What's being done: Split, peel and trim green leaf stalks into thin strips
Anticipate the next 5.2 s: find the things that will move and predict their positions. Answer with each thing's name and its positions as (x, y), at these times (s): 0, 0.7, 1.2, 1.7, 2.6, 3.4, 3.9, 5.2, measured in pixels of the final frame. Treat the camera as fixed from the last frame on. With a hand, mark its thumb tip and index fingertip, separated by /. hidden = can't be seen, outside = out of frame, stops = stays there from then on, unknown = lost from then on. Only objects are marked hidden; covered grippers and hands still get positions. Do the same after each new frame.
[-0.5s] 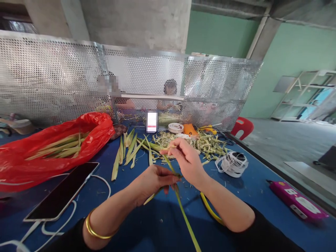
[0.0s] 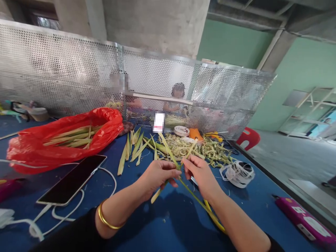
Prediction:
interwoven green leaf strips: (178, 173) (169, 169) (170, 164) (172, 160) (178, 169) (177, 176) (183, 184) (176, 172)
left hand: (183, 171)/(178, 175) (177, 162)/(175, 164) (173, 160)/(174, 159) (172, 159)/(172, 158) (180, 167)/(180, 171) (182, 175)/(180, 181) (188, 190)/(185, 197) (180, 163)/(180, 175)
right hand: (184, 158)/(187, 169) (167, 175)/(168, 186) (169, 177)/(170, 188) (182, 164)/(181, 160) (185, 159)/(182, 164) (185, 159)/(188, 174) (180, 165)/(182, 172) (186, 170)/(183, 173)

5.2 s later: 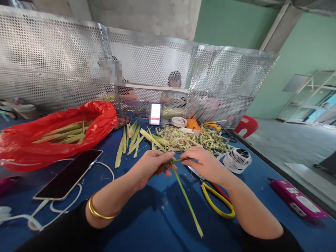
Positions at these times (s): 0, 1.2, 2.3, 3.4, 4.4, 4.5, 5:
interwoven green leaf strips: (172, 162) (169, 156) (165, 151) (181, 169) (170, 157) (172, 159) (167, 155)
left hand: (176, 153)/(176, 164) (173, 155)/(174, 151) (167, 148)/(167, 148) (187, 176)/(185, 185) (172, 151)/(173, 159) (173, 153)/(173, 159) (167, 148)/(168, 153)
right hand: (182, 159)/(179, 163) (166, 167)/(169, 179) (177, 158)/(177, 167) (175, 157)/(180, 164) (177, 158)/(179, 161) (171, 164)/(178, 172) (177, 159)/(176, 164)

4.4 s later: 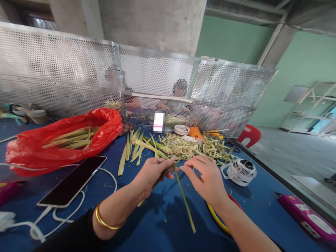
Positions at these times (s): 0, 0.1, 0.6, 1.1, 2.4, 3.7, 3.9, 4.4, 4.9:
interwoven green leaf strips: (174, 166) (176, 169) (171, 163) (187, 166) (177, 170) (166, 172) (166, 172) (178, 171) (168, 167)
left hand: (176, 160)/(177, 169) (177, 163)/(177, 168) (172, 157)/(172, 162) (168, 164)/(170, 156) (185, 168)/(189, 176) (176, 167)/(178, 163) (175, 166)/(176, 162) (180, 170)/(181, 166) (170, 163)/(170, 159)
right hand: (181, 168)/(183, 170) (175, 174)/(182, 182) (181, 168)/(180, 174) (191, 157)/(193, 166) (188, 163)/(181, 162) (172, 184)/(163, 179) (169, 188)/(159, 181) (182, 165)/(182, 169) (176, 179)/(168, 178)

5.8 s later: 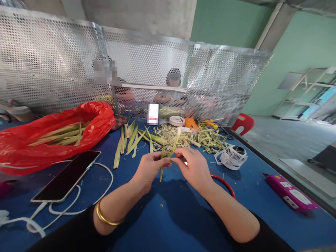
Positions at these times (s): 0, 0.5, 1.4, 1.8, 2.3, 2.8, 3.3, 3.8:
interwoven green leaf strips: (168, 157) (163, 155) (165, 152) (165, 154) (171, 162) (176, 168) (176, 173) (165, 161)
left hand: (173, 159)/(173, 157) (168, 153)/(167, 152) (168, 157)/(169, 155) (169, 157)/(169, 155) (168, 165)/(175, 167) (169, 173)/(173, 178) (181, 182)/(181, 186) (172, 157)/(172, 165)
right hand: (175, 157)/(175, 157) (169, 164)/(167, 168) (173, 160)/(176, 174) (174, 165)/(177, 179) (175, 158)/(179, 169) (176, 157)/(180, 162) (186, 144)/(188, 154) (184, 151)/(184, 150)

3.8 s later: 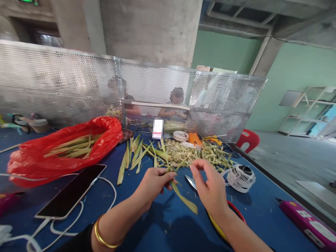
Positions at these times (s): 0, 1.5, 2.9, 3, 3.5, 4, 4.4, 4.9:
interwoven green leaf strips: (171, 178) (173, 176) (182, 189) (182, 188) (176, 180) (175, 177) (177, 178) (182, 188)
left hand: (178, 174)/(177, 183) (179, 173)/(176, 171) (187, 183)/(187, 188) (187, 182)/(187, 188) (179, 178)/(176, 177) (174, 170)/(174, 173) (182, 176)/(180, 182) (187, 185)/(186, 192)
right hand: (190, 168)/(190, 168) (170, 186)/(170, 197) (186, 167)/(185, 174) (187, 165)/(185, 172) (177, 188)/(182, 193) (179, 181)/(184, 190) (183, 168)/(181, 179) (184, 168)/(183, 174)

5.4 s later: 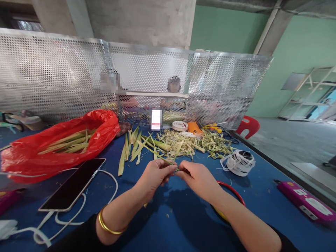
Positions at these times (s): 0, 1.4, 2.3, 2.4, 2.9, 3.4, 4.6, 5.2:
interwoven green leaf strips: (176, 167) (175, 167) (173, 166) (174, 166) (172, 163) (183, 163) (172, 167) (187, 185)
left hand: (179, 166)/(176, 168) (177, 161)/(181, 168) (178, 164)/(177, 161) (178, 165)/(176, 161) (176, 162)/(176, 158) (165, 153)/(167, 152) (176, 164)/(176, 163) (187, 196)/(189, 202)
right hand: (176, 172)/(181, 177) (181, 171)/(186, 178) (172, 178)/(174, 192) (172, 179)/(175, 192) (176, 167)/(176, 179) (190, 156)/(190, 161) (172, 176)/(175, 187) (181, 170)/(182, 170)

